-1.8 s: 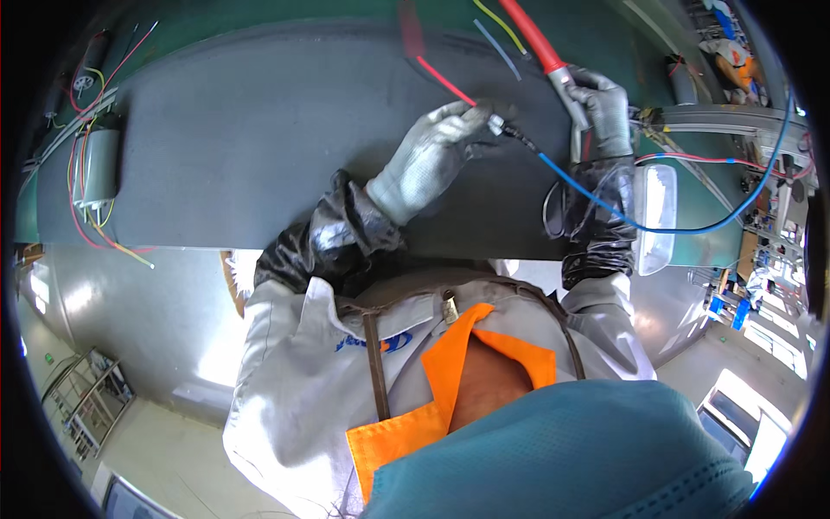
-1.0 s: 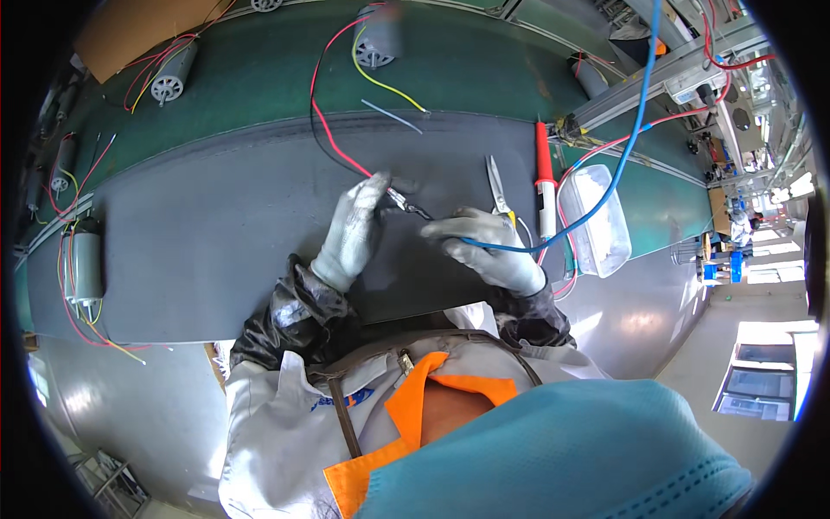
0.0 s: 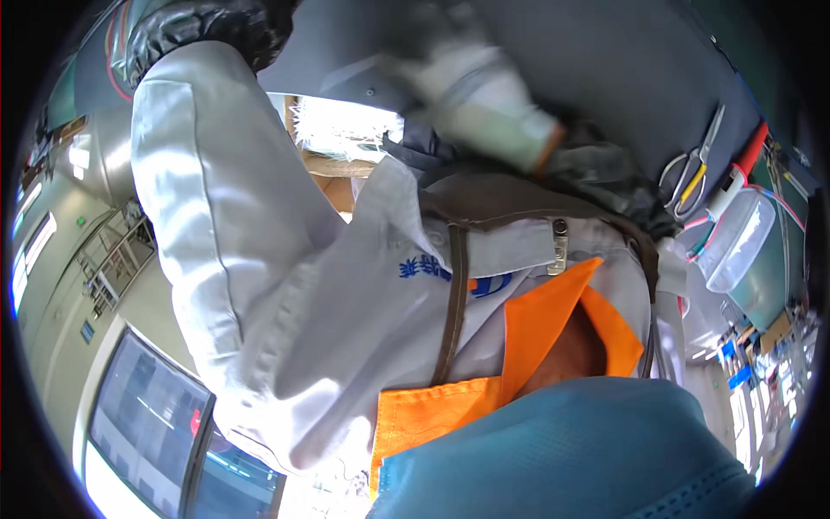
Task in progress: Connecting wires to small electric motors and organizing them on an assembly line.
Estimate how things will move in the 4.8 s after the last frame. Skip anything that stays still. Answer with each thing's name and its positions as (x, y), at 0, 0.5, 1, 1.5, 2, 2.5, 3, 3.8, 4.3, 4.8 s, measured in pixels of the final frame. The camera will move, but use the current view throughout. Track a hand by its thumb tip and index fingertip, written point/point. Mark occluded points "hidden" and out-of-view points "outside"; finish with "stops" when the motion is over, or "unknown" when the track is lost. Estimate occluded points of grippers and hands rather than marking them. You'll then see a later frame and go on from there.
grey motor with wires: hidden hidden hidden hidden hidden hidden (553, 99) (532, 51) (527, 67) (523, 78)
right hand: (404, 92)/(400, 57) (575, 38)/(553, 4) unknown

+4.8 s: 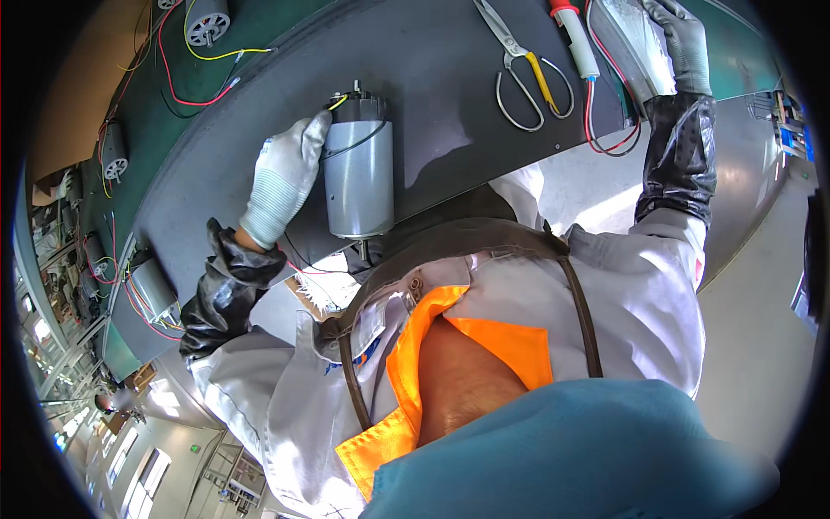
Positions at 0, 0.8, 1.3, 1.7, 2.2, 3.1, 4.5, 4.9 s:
grey motor with wires: (358, 169) (370, 178) (376, 177) (384, 172) (388, 172) (394, 174) (396, 175) (398, 181)
white cable tie: hidden hidden (370, 111) (387, 110) (397, 103) (411, 107) (412, 107) (404, 107)
left hand: (327, 117)/(314, 125) (317, 123)/(333, 149) (337, 120)/(341, 112) (355, 111)/(356, 96) (361, 107)/(362, 92) (375, 94)/(377, 84) (379, 98)/(383, 89) (364, 110)/(362, 84)
right hand: (642, 2)/outside (386, 149)/(361, 145) (380, 85)/(367, 73) (384, 75)/(369, 47) (412, 70)/(392, 37) (405, 81)/(381, 60) (402, 81)/(378, 62) (398, 83)/(388, 70)

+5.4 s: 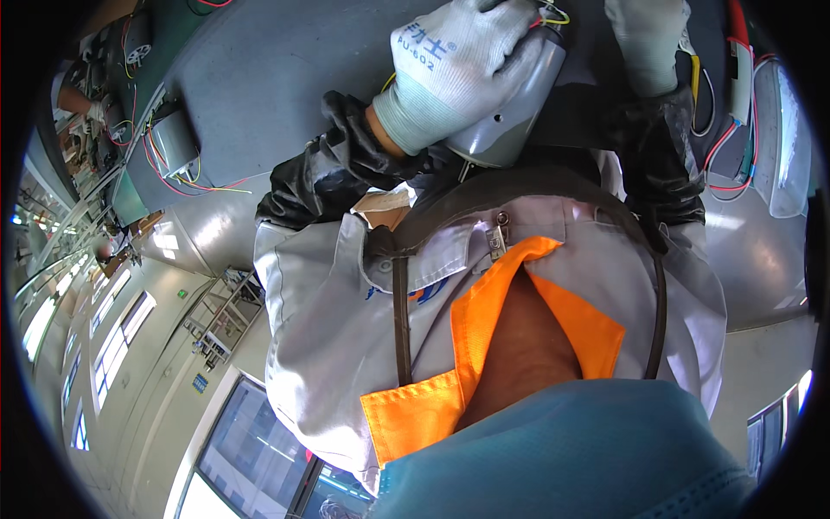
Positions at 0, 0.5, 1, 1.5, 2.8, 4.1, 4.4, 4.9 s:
blue test cable with clip: hidden hidden hidden hidden hidden (736, 189) (729, 202) (757, 143)
grey motor with wires: (512, 104) (491, 93) (490, 91) (522, 71) outside hidden hidden hidden
yellow-handled scissors: (694, 65) (694, 65) (694, 65) (690, 107) hidden hidden hidden (668, 47)
left hand: (532, 42)/(526, 11) (488, 36)/(516, 16) (530, 26)/outside outside unknown
right hand: outside outside (675, 95)/(685, 64) (676, 136)/(681, 87) outside (622, 8)/outside (627, 1)/outside (675, 38)/outside

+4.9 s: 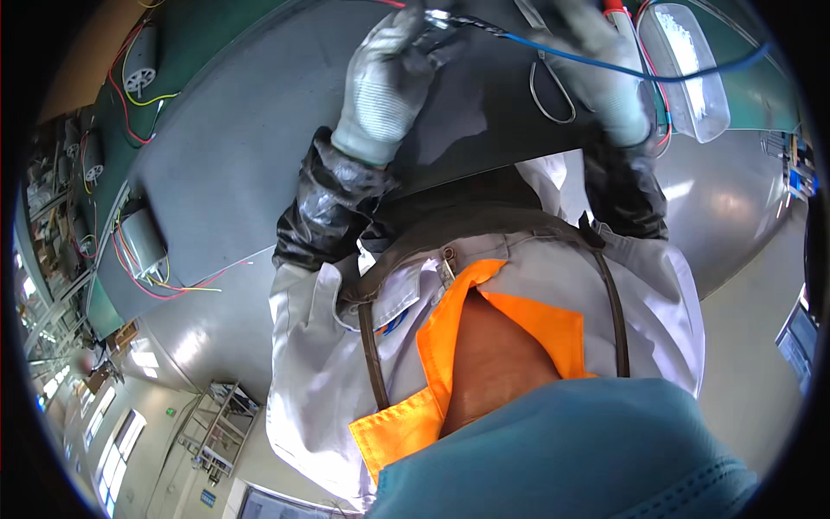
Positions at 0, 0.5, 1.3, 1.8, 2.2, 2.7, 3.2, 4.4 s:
red and white test probe: (620, 23) outside outside outside stops
blue test cable with clip: (622, 70) (611, 78) (673, 69) (530, 228) hidden hidden hidden hidden
left hand: (397, 21)/(422, 11) (402, 25)/(425, 11) (409, 29)/(429, 18) outside (408, 15)/(401, 8) (234, 46)/(233, 42) (234, 56)/(232, 49) (461, 29)/(466, 16)
right hand: (545, 36)/outside outside outside (528, 118)/(498, 105) (505, 36)/(481, 19) outside (259, 0)/outside outside

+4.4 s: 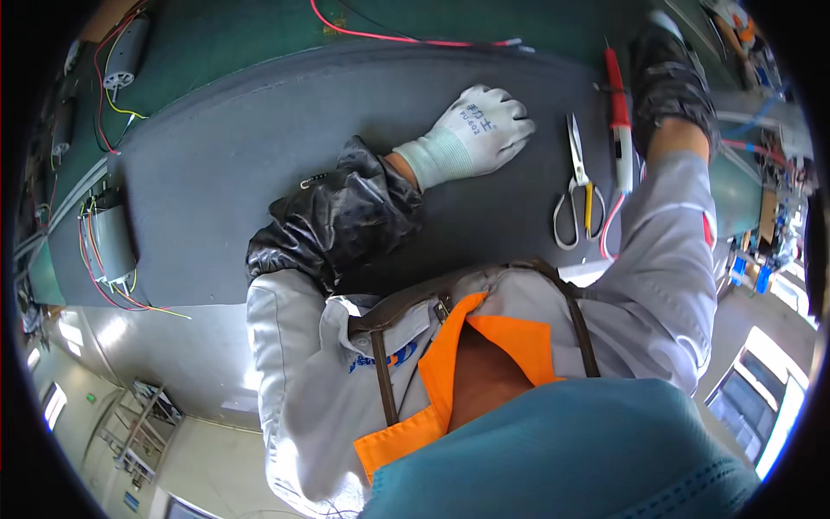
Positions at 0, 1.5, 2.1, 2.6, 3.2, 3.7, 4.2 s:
grey motor with wires: hidden (542, 13) (524, 135) (495, 207) (516, 208) (522, 203) (535, 200)
left hand: (514, 143)/(522, 131) (515, 106)/(519, 95) (507, 73)/(503, 44) (455, 113)/(467, 97) (497, 160)/(495, 126) (532, 163)/(477, 105) (542, 173)/(520, 139)
right hand: (643, 23)/(648, 23) (525, 6)/outside (516, 87)/(532, 50) (549, 196)/(551, 161) (582, 184)/(581, 167) (555, 241)/(566, 203) (519, 250)/(541, 198)

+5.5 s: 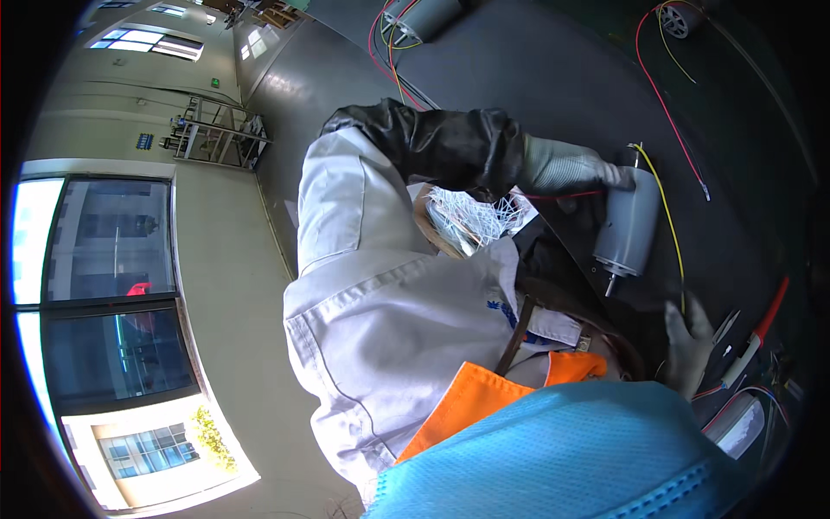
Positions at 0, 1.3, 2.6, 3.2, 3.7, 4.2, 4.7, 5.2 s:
grey motor with wires: (628, 221) (631, 256) (638, 255) (631, 258) (634, 268) (637, 280) (631, 302) (636, 309)
white cable tie: hidden hidden (652, 316) (639, 211) (685, 254) (701, 265) (688, 313) (691, 316)
left hand: (627, 184)/(613, 213) (667, 221)/(651, 220) (661, 204)/(640, 210) (662, 197)/(636, 199) (673, 225)/(677, 229) (676, 257)/(681, 258) (694, 286)/(708, 284) (667, 296)/(686, 291)
right hand: (667, 308)/(670, 281) (749, 424)/(751, 424) (703, 341)/(716, 318) (648, 277)/(646, 241) (701, 263)/(705, 247) (714, 288)/(728, 263) (705, 301)/(712, 296) (705, 334)/(706, 331)

